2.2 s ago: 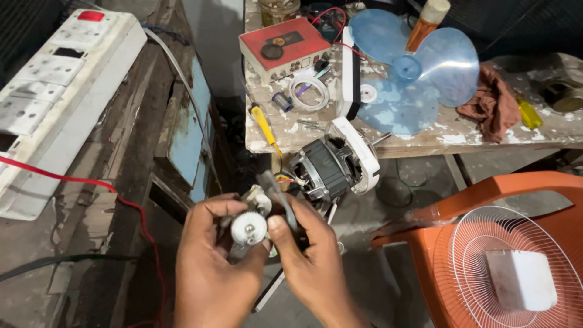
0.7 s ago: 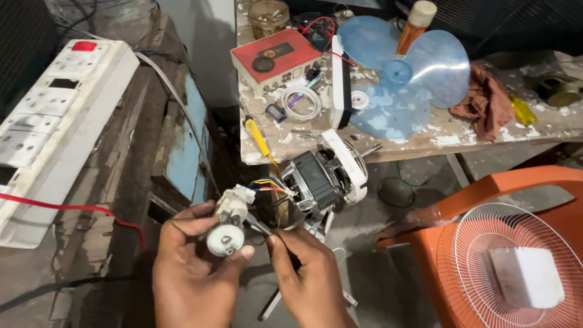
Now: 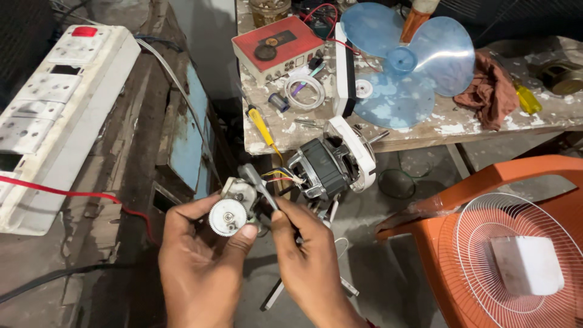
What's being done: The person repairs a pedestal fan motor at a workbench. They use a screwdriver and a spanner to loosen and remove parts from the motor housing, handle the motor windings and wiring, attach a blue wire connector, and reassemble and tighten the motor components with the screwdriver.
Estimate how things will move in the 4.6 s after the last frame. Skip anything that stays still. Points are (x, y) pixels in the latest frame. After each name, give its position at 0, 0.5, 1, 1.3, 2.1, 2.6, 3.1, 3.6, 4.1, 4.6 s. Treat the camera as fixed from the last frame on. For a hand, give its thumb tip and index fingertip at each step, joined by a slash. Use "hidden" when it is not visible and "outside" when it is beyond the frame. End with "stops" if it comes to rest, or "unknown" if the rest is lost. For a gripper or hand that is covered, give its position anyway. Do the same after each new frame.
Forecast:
white switch assembly with round knob: (233, 208) (234, 202) (232, 199) (237, 198) (251, 207) (252, 212) (277, 217) (300, 230) (287, 214) (286, 221)
grey toothbrush: (270, 198) (270, 190) (267, 195) (274, 194) (385, 172) (376, 159) (390, 133) (398, 127) (388, 142) (358, 223)
fan motor with white housing: (328, 165) (328, 165) (328, 165) (328, 165) (328, 165) (333, 166) (342, 153) (347, 154) (339, 152) (341, 154)
left hand: (252, 228)/(219, 201) (252, 218)/(222, 196) (249, 207)/(223, 192) (254, 209)/(228, 193) (262, 229)/(235, 195) (268, 233)/(238, 202) (272, 251)/(266, 232) (298, 261)/(297, 251) (289, 241)/(280, 229) (281, 236)/(261, 234)
right hand: (278, 218)/(273, 204) (278, 208)/(274, 195) (275, 212)/(269, 199) (285, 213)/(279, 200) (356, 175)/(379, 146) (363, 166)/(371, 144) (371, 144)/(371, 134) (376, 138)/(373, 123) (369, 145)/(371, 133) (336, 212)/(334, 209)

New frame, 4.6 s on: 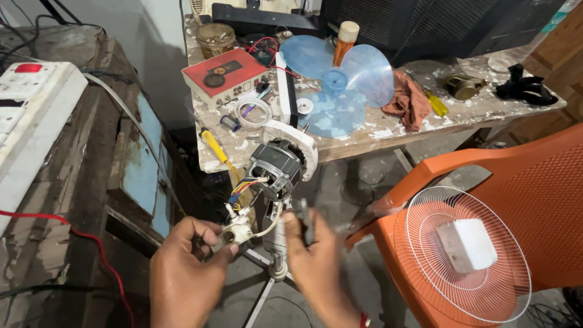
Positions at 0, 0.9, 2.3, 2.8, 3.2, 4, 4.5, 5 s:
white switch assembly with round knob: (239, 229) (261, 242) (268, 229) (272, 227) (286, 219) (289, 219) (279, 223) (266, 227)
grey toothbrush: (307, 223) (303, 216) (291, 200) (288, 193) (291, 187) (292, 192) (292, 197) (319, 217)
wire bundle with blue connectors: (240, 191) (242, 209) (243, 210) (249, 216) (251, 218) (244, 218) stops
left hand: (235, 243)/(215, 243) (234, 234)/(235, 225) (246, 232)/(246, 220) (245, 234)/(244, 209) (251, 238)/(246, 208) (225, 235)/(236, 209) (236, 239)/(235, 208) (233, 242)/(233, 208)
right hand: (286, 215)/(286, 213) (279, 227)/(268, 222) (279, 230)/(275, 208) (281, 240)/(268, 192) (296, 201)/(276, 194) (303, 202)/(280, 197) (295, 208)/(283, 203) (283, 221)/(289, 214)

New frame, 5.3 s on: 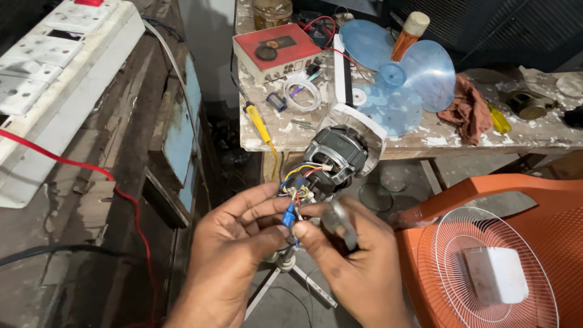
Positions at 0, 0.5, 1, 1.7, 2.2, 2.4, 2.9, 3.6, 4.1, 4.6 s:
white switch assembly with round knob: (301, 205) (305, 241) (305, 241) (305, 241) (305, 241) (305, 241) (305, 241) (305, 241) (305, 241) hidden
grey toothbrush: (344, 226) (348, 189) (342, 189) (296, 189) (283, 189) (302, 184) (298, 191) (343, 213) (320, 224) (329, 218)
wire bundle with blue connectors: (291, 206) (297, 200) (296, 197) (269, 199) (272, 200) (271, 201) (268, 201) (275, 200) (271, 204) (283, 202)
left hand: (283, 236)/(278, 185) (287, 219)/(287, 201) (285, 212)/(288, 203) (270, 209)/(265, 204) (262, 204)/(253, 197) (259, 206)/(256, 200) (258, 206)/(260, 207) (256, 204)/(255, 198) (253, 203)/(253, 200) (272, 216)/(250, 193)
right hand: (301, 227)/(309, 221) (311, 206)/(305, 210) (302, 203)/(298, 206) (278, 194)/(281, 185) (274, 196)/(284, 199) (271, 201)/(283, 195) (272, 203)/(278, 195) (307, 216)/(303, 209) (296, 228)/(279, 222) (301, 220)/(288, 216)

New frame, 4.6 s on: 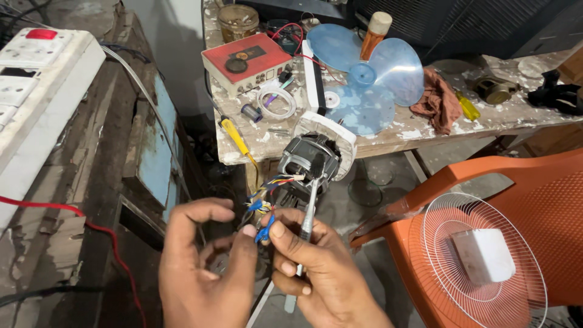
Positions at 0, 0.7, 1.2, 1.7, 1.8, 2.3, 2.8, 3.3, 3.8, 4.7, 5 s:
grey toothbrush: (308, 223) (312, 222) (314, 222) (314, 205) (313, 204) (305, 199) (299, 201) (305, 201) (307, 193) (296, 197) (301, 197)
wire bundle with blue connectors: (261, 212) (265, 212) (272, 213) (263, 215) (264, 217) (256, 216) (248, 213) (259, 203) (256, 209) (260, 205) (263, 199)
left hand: (250, 228)/(225, 208) (262, 237)/(252, 218) (263, 235)/(263, 225) (254, 222)/(258, 228) (250, 223)/(254, 233) (235, 223)/(242, 229) (225, 214)/(231, 213) (250, 235)/(247, 222) (252, 235)/(241, 224) (251, 224)/(253, 217) (259, 226)/(258, 215)
right hand: (280, 229)/(268, 226) (282, 225)/(273, 219) (291, 226)/(280, 219) (285, 225)/(277, 222) (282, 225)/(275, 221) (271, 221)/(267, 222) (267, 218)/(257, 219) (271, 209)/(266, 208) (274, 206)/(265, 220) (266, 219)/(263, 221) (271, 219)/(270, 218)

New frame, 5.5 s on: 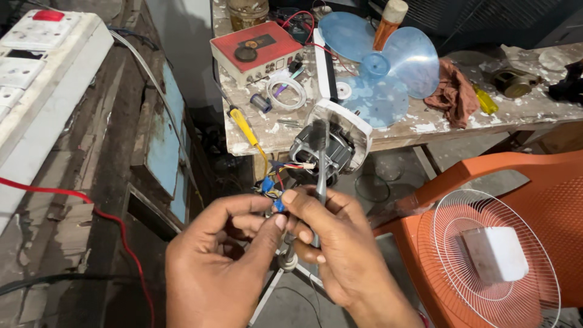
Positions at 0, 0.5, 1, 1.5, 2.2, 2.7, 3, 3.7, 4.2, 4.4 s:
grey toothbrush: (322, 182) (310, 184) (309, 185) (326, 185) (323, 205) (361, 210) (332, 211) (332, 216) (329, 225) (390, 186)
wire bundle with blue connectors: (274, 195) (273, 198) (269, 191) (275, 189) (259, 201) (262, 196) (260, 193) (255, 199) (276, 176) (276, 176)
left hand: (279, 222)/(269, 203) (268, 216)/(264, 194) (265, 215)/(261, 205) (273, 227)/(272, 205) (243, 227)/(239, 219) (253, 217)/(245, 211) (253, 213)/(246, 207) (243, 218)/(231, 196) (254, 217)/(239, 195) (264, 219)/(247, 197)
right hand: (294, 197)/(287, 205) (288, 206)/(278, 218) (279, 203)/(267, 210) (293, 202)/(287, 205) (300, 214)/(279, 227) (331, 213)/(318, 211) (306, 227)/(298, 221) (312, 235)/(307, 223) (313, 242)/(312, 227) (350, 193)/(355, 181)

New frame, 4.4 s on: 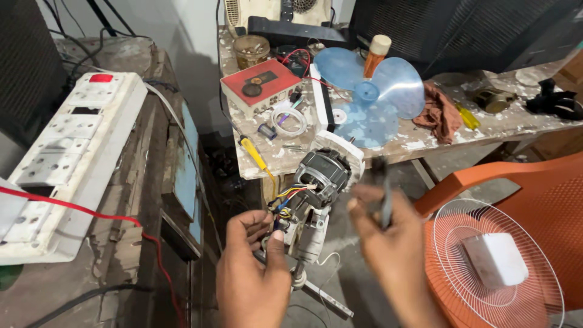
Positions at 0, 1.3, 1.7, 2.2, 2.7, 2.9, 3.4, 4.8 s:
grey toothbrush: (385, 200) (350, 133) (350, 138) (345, 148) (349, 163) (375, 145) (412, 142) (407, 124)
fan motor with white housing: (326, 171) (312, 168) (302, 173) (300, 177) (311, 172) stops
screwdriver with translucent yellow handle: (467, 117) (467, 117) (467, 117) (467, 117) (467, 117) (467, 117) (467, 117) (435, 166)
left hand: (277, 235)/(262, 216) (325, 205)/(287, 170) (309, 210)/(278, 171) (296, 211)/(266, 175) (296, 212)/(271, 178) (366, 205)/(366, 181) (410, 178)/(395, 155) (422, 145)/(419, 149)
right hand: (351, 209)/(355, 197) (332, 148)/(330, 136) (326, 157)/(325, 148) (325, 162)/(333, 150) (332, 176)/(331, 146) (363, 165)/(354, 150) (406, 156)/(390, 152) (446, 182)/(428, 181)

